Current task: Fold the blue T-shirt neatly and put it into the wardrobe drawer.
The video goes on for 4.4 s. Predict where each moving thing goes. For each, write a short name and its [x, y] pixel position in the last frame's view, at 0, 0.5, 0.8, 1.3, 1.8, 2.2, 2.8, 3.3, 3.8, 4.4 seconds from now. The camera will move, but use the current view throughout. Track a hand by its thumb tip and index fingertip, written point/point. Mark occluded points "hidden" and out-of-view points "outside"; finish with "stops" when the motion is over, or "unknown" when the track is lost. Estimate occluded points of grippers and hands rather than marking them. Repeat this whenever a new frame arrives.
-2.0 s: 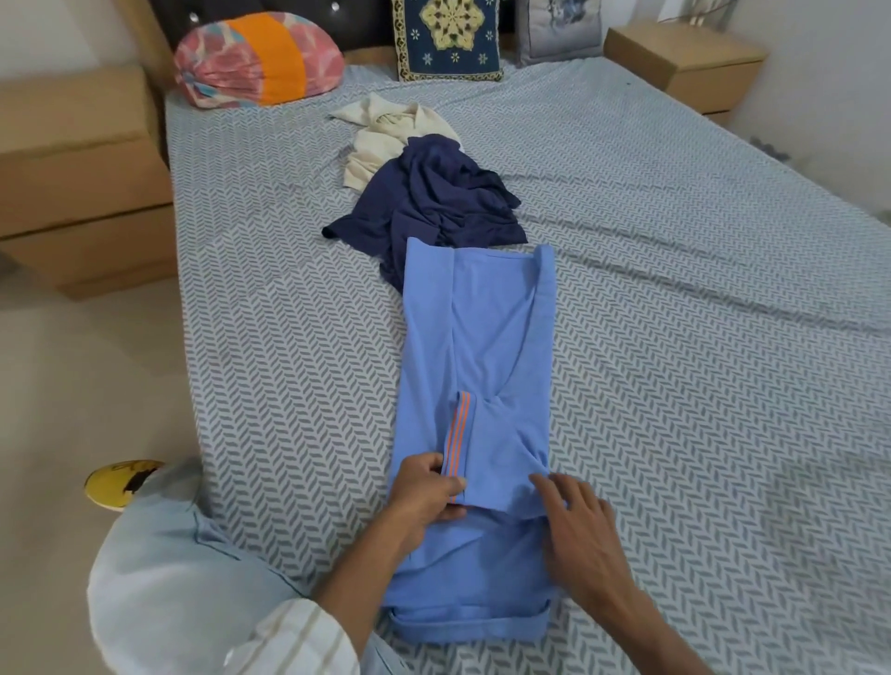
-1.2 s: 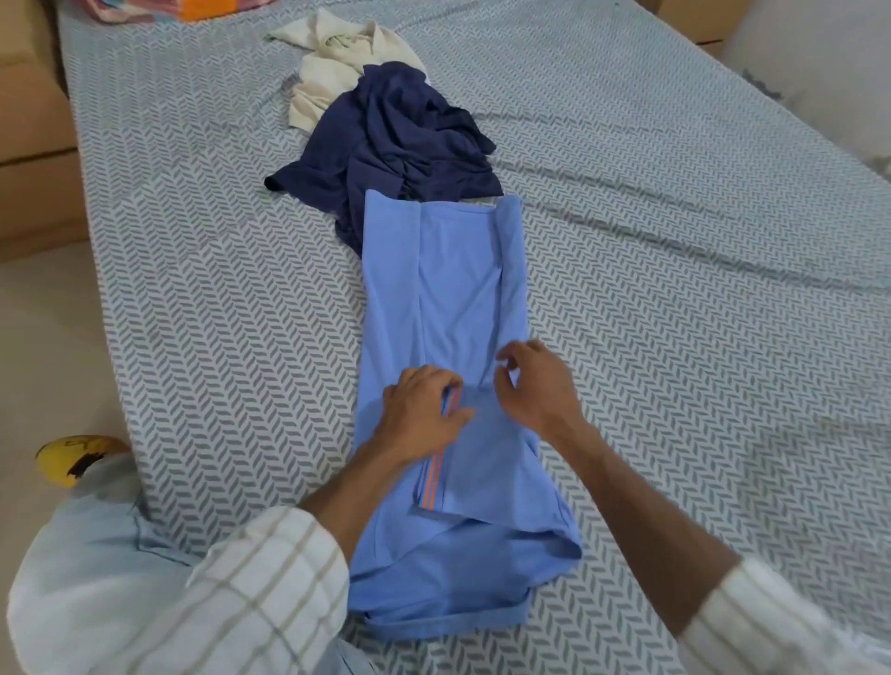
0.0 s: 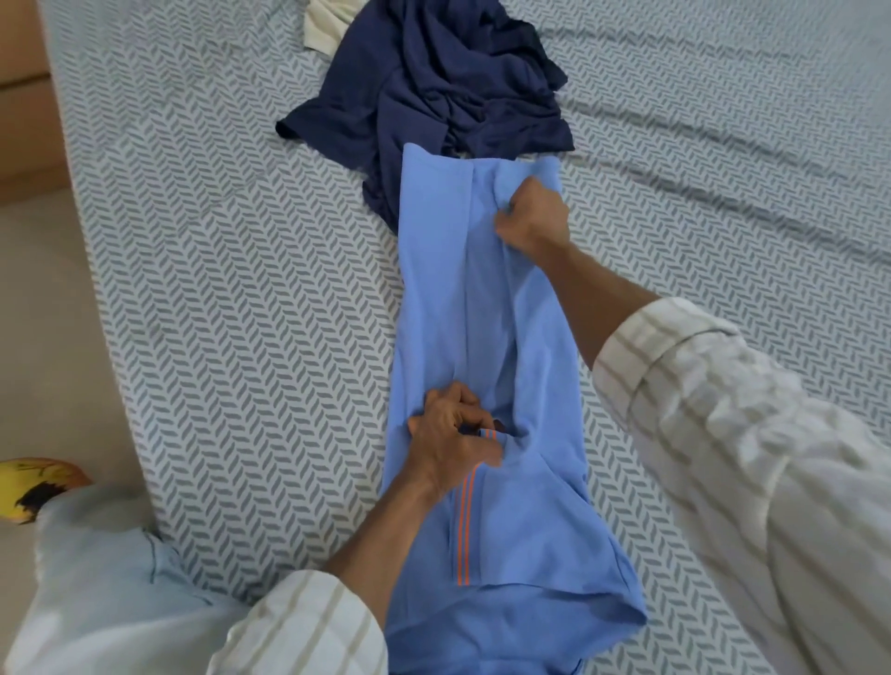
light blue polo shirt: [490, 415] [487, 412] [488, 410] [494, 436] [485, 446] [483, 444] [480, 417] [478, 402] [475, 395] [480, 365]
left hand: [503, 464]/[499, 451] [494, 448]/[503, 447] [521, 461]/[523, 436] [464, 431]/[461, 449] [444, 531]/[418, 483] [428, 524]/[411, 484] [407, 349]/[391, 343] [436, 173]/[419, 205] [427, 152]/[414, 156] [423, 168]/[418, 149]
right hand: [504, 212]/[517, 211] [502, 240]/[516, 218] [525, 365]/[538, 356] [540, 411]/[541, 399] [568, 608]/[554, 515] [615, 629]/[605, 609] [543, 299]/[572, 289] [532, 183]/[547, 208] [534, 181]/[534, 178] [561, 179]/[557, 164]

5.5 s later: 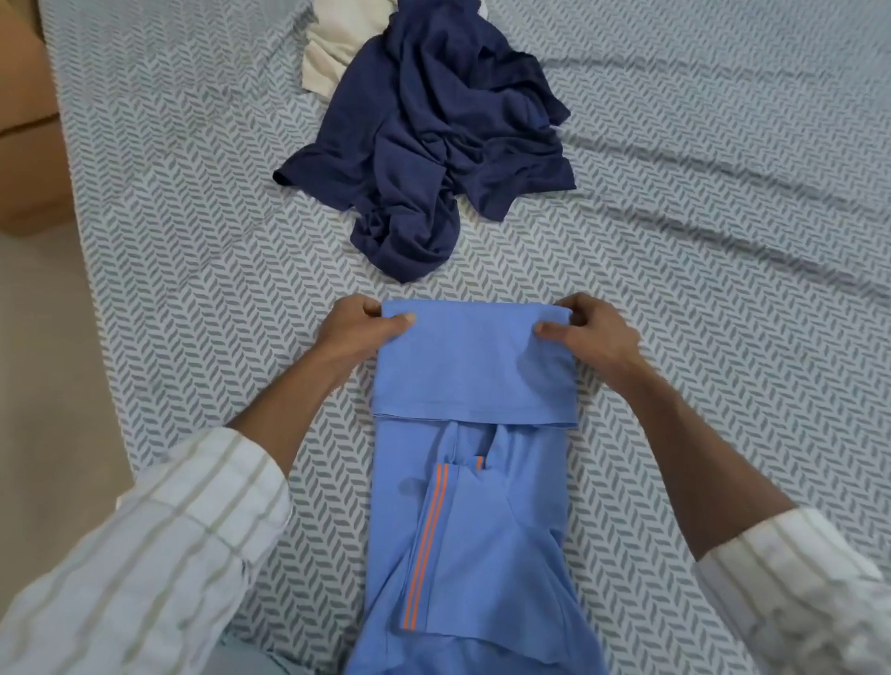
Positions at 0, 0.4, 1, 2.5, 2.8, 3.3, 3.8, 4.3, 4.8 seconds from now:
light blue polo shirt: [473, 480] [474, 480] [467, 666] [463, 628] [473, 614] [459, 642] [365, 480] [411, 576] [405, 608]
left hand: [414, 312]/[390, 325] [413, 326]/[410, 313] [329, 523]/[326, 514] [439, 598]/[414, 521] [417, 562]/[344, 515] [406, 611]/[394, 556] [263, 529]/[244, 507] [289, 665]/[327, 613] [319, 660]/outside
right hand: [532, 324]/[552, 321] [537, 339]/[561, 341] [607, 540]/[598, 524] [487, 587]/[504, 518] [525, 563]/[574, 534] [507, 631]/[506, 557] [461, 500]/[455, 461] [508, 644]/[484, 625] [485, 649]/[506, 674]

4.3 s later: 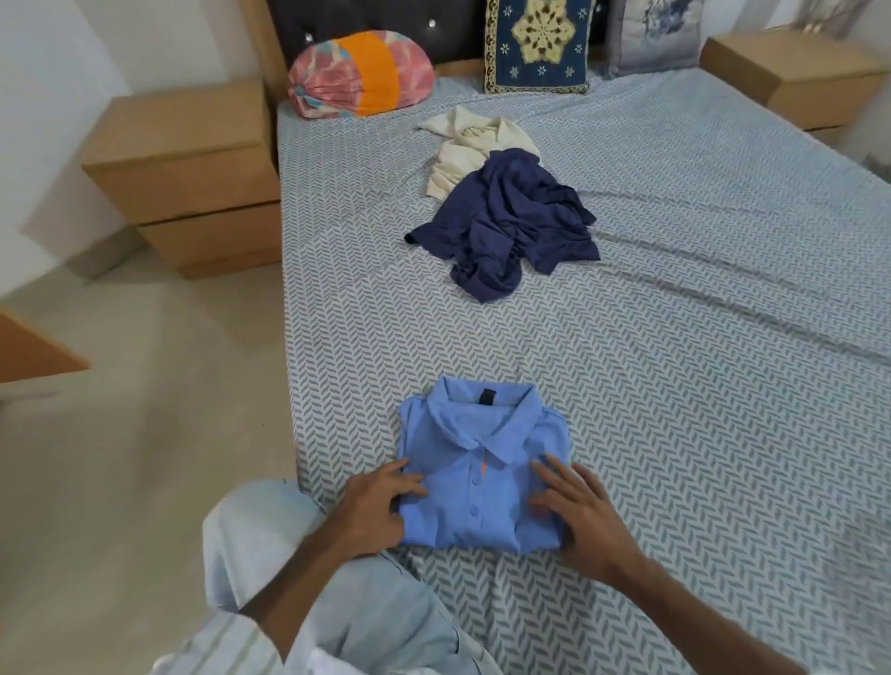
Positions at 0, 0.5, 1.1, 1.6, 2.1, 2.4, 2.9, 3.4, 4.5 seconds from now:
light blue polo shirt: [482, 470] [480, 477] [484, 485] [479, 482] [480, 479] [485, 483] [484, 483] [483, 477] [226, 485]
left hand: [391, 517]/[415, 499] [413, 514]/[387, 513] [412, 529]/[406, 526] [419, 428]/[429, 420] [439, 427]/[456, 432] [502, 459]/[474, 464] [423, 436]/[380, 419] [441, 436]/[435, 438] [152, 504]/[154, 469]
right hand: [550, 532]/[533, 508] [533, 526]/[549, 543] [541, 540]/[562, 543] [470, 437]/[485, 460] [491, 459]/[484, 450] [524, 430]/[512, 435] [550, 456]/[568, 478] [523, 450]/[530, 455] [271, 401]/[266, 396]

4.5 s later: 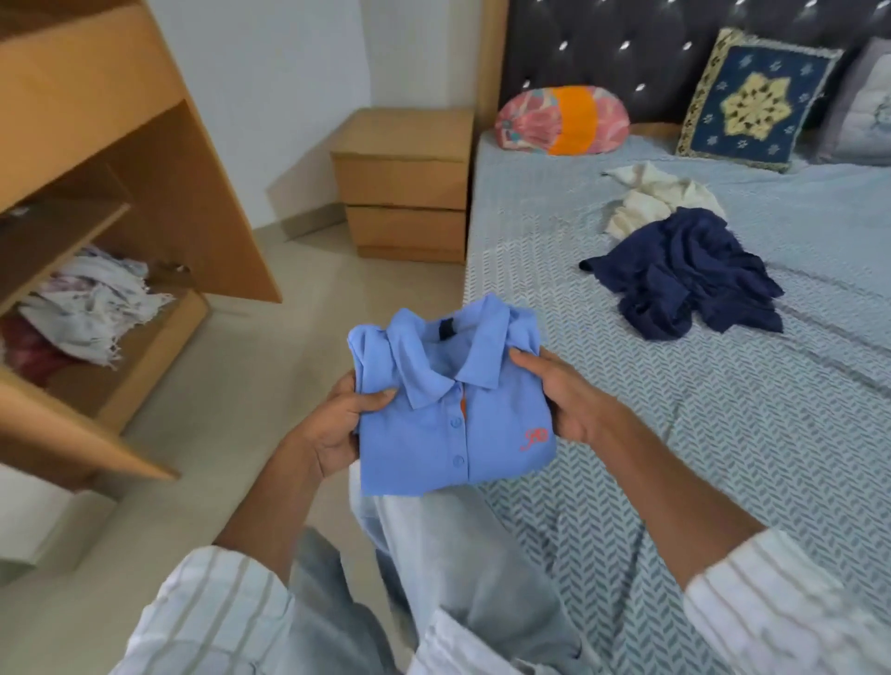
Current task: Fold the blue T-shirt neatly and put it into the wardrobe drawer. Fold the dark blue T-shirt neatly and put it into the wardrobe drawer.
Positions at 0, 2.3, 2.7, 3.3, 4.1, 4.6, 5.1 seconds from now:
light blue polo shirt: [451, 404] outside outside outside outside hidden hidden
right hand: [505, 349]/[492, 347] outside unknown

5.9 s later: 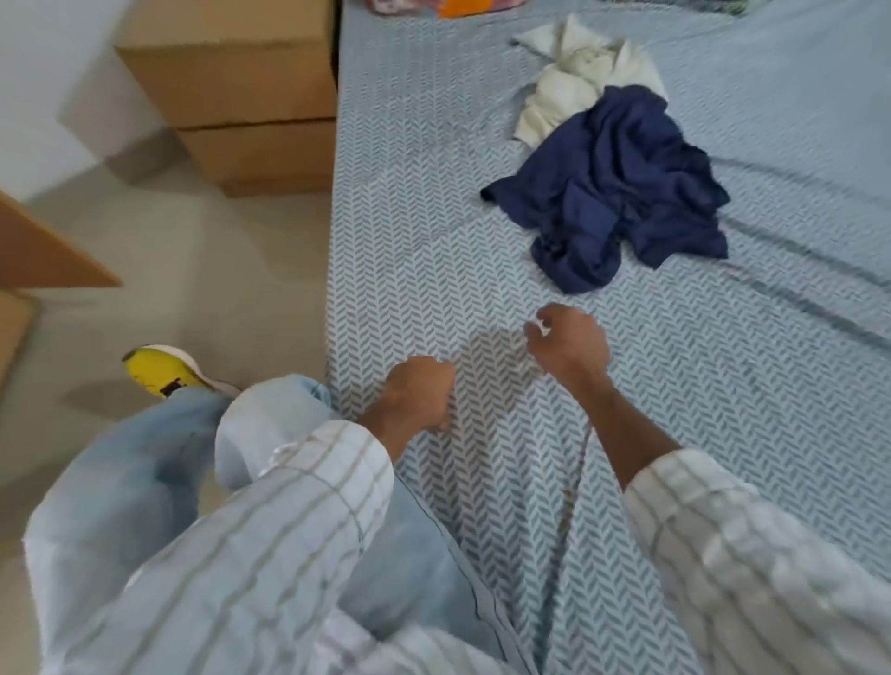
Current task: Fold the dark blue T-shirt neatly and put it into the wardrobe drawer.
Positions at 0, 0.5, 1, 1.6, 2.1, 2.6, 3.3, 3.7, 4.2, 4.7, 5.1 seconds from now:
dark blue T-shirt: [615, 184] [589, 171] [527, 250] [456, 192] [535, 192] [460, 231] [479, 217] [471, 252] [492, 216] [543, 241] [640, 189]
left hand: [444, 420]/[440, 395] [454, 397]/[443, 376] [422, 318]/[443, 315] outside [549, 153]/[548, 166] outside outside/[477, 15] [375, 136]/[406, 109] [385, 30]/[422, 29] [432, 112]/[438, 93] outside
right hand: [529, 323]/[541, 314] [540, 286]/[542, 290] [460, 320]/[467, 307] [602, 181]/[588, 211] outside [550, 49]/[539, 39] [638, 91]/[626, 92] [597, 259]/[566, 187] [629, 102]/[655, 96] [732, 69]/[765, 107] outside

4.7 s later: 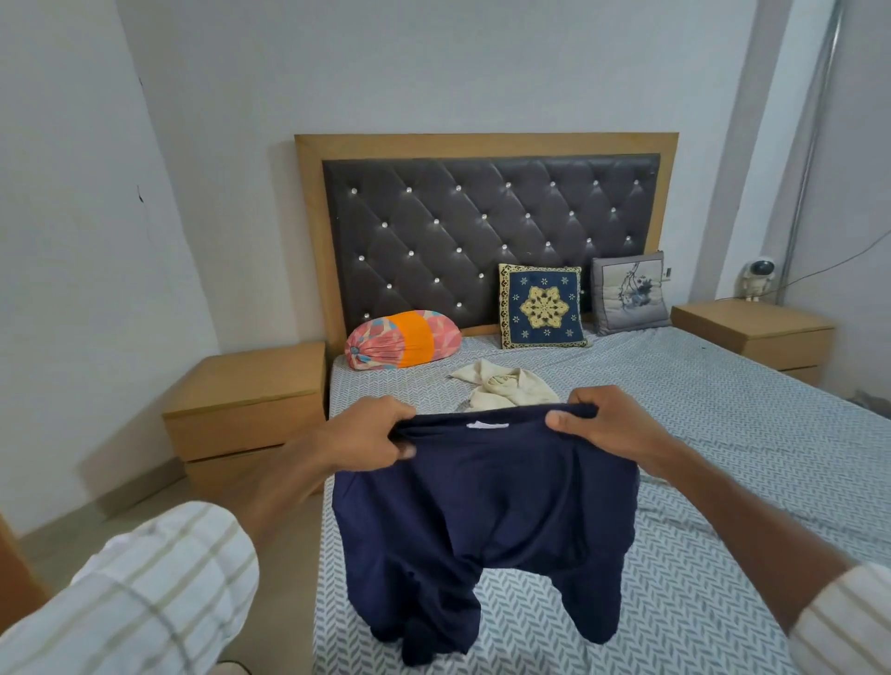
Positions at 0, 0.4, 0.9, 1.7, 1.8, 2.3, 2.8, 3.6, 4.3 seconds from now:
dark blue T-shirt: [480, 508] [524, 472] [566, 430] [541, 492] [535, 445] [522, 323] [528, 522] [527, 587] [527, 585]
left hand: [412, 449]/[414, 439] [405, 359]/[405, 370] [414, 287]/[427, 288] [428, 417]/[437, 403] [421, 345]/[424, 333] [402, 304]/[411, 298] [412, 616]/[408, 614] outside outside
right hand: [541, 418]/[565, 428] [639, 386]/[650, 399] [729, 297]/[704, 291] [655, 425]/[642, 420] [637, 349]/[630, 341] [668, 301]/[645, 295] [693, 603]/[663, 610] outside outside

